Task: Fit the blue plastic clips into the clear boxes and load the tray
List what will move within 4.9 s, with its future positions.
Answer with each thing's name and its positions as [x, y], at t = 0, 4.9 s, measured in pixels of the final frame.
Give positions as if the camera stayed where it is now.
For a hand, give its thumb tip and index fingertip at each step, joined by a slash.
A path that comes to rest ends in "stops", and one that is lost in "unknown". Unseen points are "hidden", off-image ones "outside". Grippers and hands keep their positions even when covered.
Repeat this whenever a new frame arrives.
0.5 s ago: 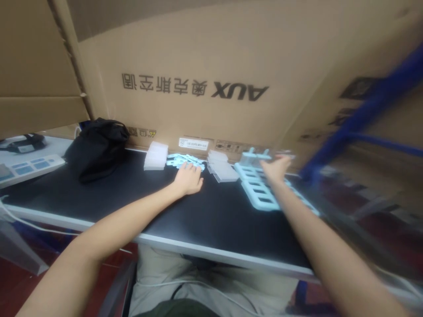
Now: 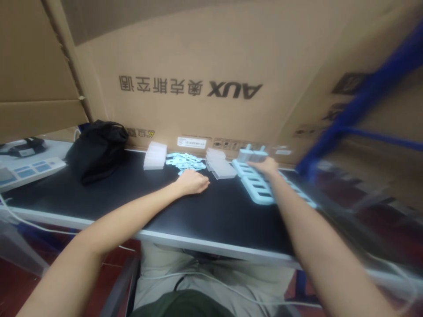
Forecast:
right hand: [248, 163]/[257, 162] [219, 163]/[216, 154]

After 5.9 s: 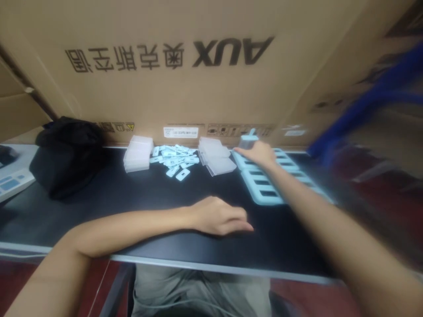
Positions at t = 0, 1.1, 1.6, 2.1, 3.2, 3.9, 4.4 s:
clear box with blue lid and stick: [248, 142] [249, 142] [250, 142] hidden [185, 129] hidden hidden
stack of clear boxes: [139, 153] [139, 153] [139, 153] [139, 153] [139, 153] [145, 147] [149, 153]
left hand: [253, 234]/[245, 232] [207, 207]/[208, 211] [205, 202]/[207, 208] [187, 129]/[186, 136] [186, 177]/[186, 178] [163, 169]/[160, 152] [156, 181]/[152, 154]

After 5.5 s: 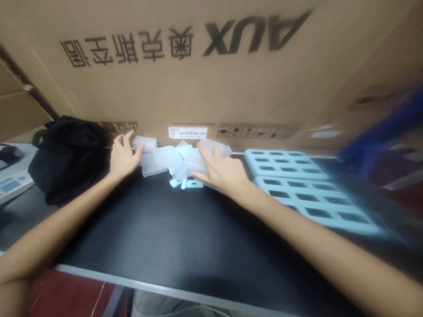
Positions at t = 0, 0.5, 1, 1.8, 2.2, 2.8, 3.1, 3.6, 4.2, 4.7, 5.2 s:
stack of clear boxes: [152, 156] [159, 158] [143, 157] [142, 165] stops
stack of clear boxes: [205, 155] [200, 157] [211, 152] [210, 163] [215, 159] [213, 170] stops
clear plastic box: hidden hidden hidden hidden [238, 155] [241, 162] [247, 163] [246, 165] [217, 202] [211, 203] [215, 200]
blue slotted lid: hidden hidden hidden hidden hidden [208, 192] [203, 177] [198, 172] [206, 212] [201, 212] [196, 196]
left hand: [146, 145]/[135, 130] [155, 154]/[153, 143] [170, 181]/[171, 155] [186, 189]/[185, 185] [193, 193]/[191, 190] [202, 195]/[198, 193] [197, 185]/[199, 178] [198, 170]/[194, 161] [204, 218]/[205, 204] [204, 217]/[205, 196] [202, 210]/[192, 193]
right hand: [189, 176]/[199, 147] [184, 181]/[185, 153] [177, 155]/[186, 144] [205, 193]/[207, 172] [203, 178]/[206, 167] [238, 163]/[241, 146] [237, 167]/[242, 153] [234, 168]/[244, 151] [221, 205]/[211, 189] [211, 208]/[200, 195] [216, 206]/[218, 199]

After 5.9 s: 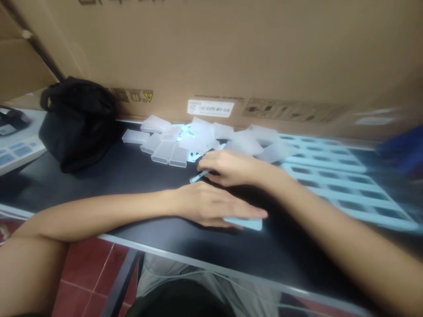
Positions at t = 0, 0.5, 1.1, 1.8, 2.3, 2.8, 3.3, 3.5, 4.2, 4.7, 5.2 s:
clear plastic box: [238, 214] [231, 192] [229, 187] [303, 126] [291, 130] [292, 133] [302, 130] stops
blue slotted lid: [244, 223] [237, 188] [230, 178] [313, 117] [296, 121] [298, 124] [308, 123] stops
blue plastic stick: [200, 176] [285, 152] [234, 179] [333, 111] [316, 115] stops
clear plastic box: hidden hidden hidden hidden hidden [268, 156] [259, 154] [252, 145] [251, 144] hidden hidden
blue slotted lid: hidden hidden hidden hidden hidden hidden [220, 149] [216, 151] [227, 188] [226, 181] [225, 182]
left hand: [234, 224]/[254, 220] [237, 209]/[241, 178] [221, 191]/[225, 170] [221, 186]/[235, 168] [220, 186]/[229, 176] [219, 186]/[224, 182] [212, 167]/[208, 166] [212, 167]/[207, 166] [216, 185]/[215, 182] [220, 193]/[214, 189] [143, 132]/[137, 120]
right hand: [210, 174]/[201, 176] [263, 162]/[260, 164] [218, 185]/[223, 158] [286, 125]/[302, 121] [276, 133]/[293, 121] [292, 132]/[294, 110] [261, 162]/[236, 136] [266, 156]/[240, 135] [267, 151]/[251, 130] unknown

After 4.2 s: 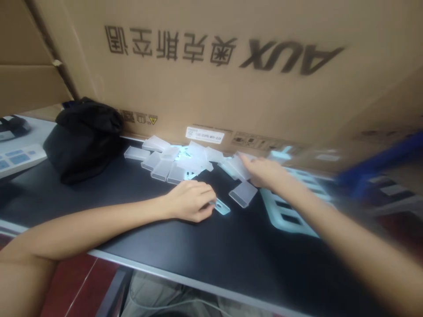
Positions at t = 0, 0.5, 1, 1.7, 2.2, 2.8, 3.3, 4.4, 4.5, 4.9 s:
stack of clear boxes: [155, 158] [155, 158] [158, 159] [164, 156] [166, 164] stops
clear plastic box: [241, 167] hidden hidden [252, 203] [242, 198] [223, 203] [217, 208] [228, 254] [227, 261] [214, 190]
blue slotted lid: [221, 207] [219, 200] [219, 201] [219, 201] [225, 207] [217, 206] [217, 203] [236, 257] [238, 273] [217, 175]
blue plastic stick: hidden hidden hidden [216, 180] [216, 180] [216, 180] [216, 180] [213, 182] [216, 190] [234, 190]
left hand: [211, 203]/[210, 201] [214, 211]/[209, 207] [147, 149]/[143, 138] [191, 187]/[184, 176] [222, 210]/[221, 200] [221, 213]/[215, 198] [222, 212]/[217, 198] [222, 250]/[227, 250] [224, 246]/[220, 243] [223, 185]/[224, 196]

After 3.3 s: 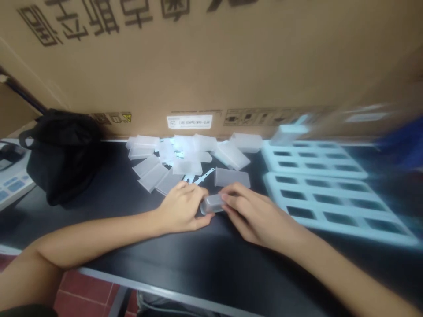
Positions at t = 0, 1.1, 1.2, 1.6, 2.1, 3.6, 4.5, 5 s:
clear plastic box: [213, 203] [223, 249] [221, 257] [198, 195] hidden [223, 207] [225, 203] [361, 139]
blue slotted lid: [204, 207] [226, 267] [226, 287] [193, 180] hidden [230, 205] [227, 193] [370, 124]
blue plastic stick: [204, 176] [199, 181] [203, 191] [217, 195] [253, 207] [251, 204] [225, 188] [401, 115]
left hand: [213, 213]/[206, 199] [211, 260]/[218, 257] [211, 257]/[210, 250] [196, 197]/[206, 202] unknown
right hand: [228, 206]/[222, 207] [213, 197]/[196, 184] [213, 199]/[197, 189] [212, 212]/[202, 209] [240, 211]/[241, 210] [240, 204]/[254, 207] [211, 203]/[231, 173] [311, 136]/[336, 124]

